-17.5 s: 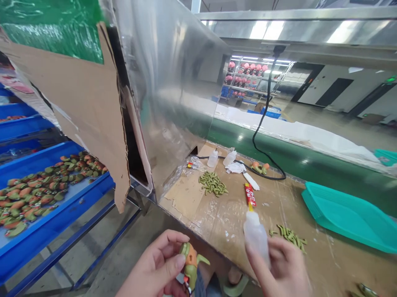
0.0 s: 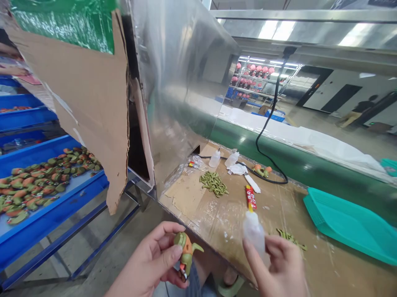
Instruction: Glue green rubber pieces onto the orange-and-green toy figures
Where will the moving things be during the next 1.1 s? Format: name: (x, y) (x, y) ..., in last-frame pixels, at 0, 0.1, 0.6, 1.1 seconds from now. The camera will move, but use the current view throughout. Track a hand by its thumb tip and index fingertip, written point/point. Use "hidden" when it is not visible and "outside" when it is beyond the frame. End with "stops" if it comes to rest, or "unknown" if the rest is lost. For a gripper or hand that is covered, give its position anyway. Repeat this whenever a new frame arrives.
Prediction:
orange-and-green toy figure: (185, 253) (183, 252) (177, 247) (176, 246)
translucent glue bottle with yellow nozzle: (254, 233) (254, 221) stops
left hand: (187, 244)/(186, 233) (185, 241)/(183, 231) (179, 237)/(179, 227) (177, 236)/(178, 228)
right hand: (247, 232)/(263, 228) (249, 221)/(266, 217) (218, 194)/(219, 190) (214, 205)/(210, 204)

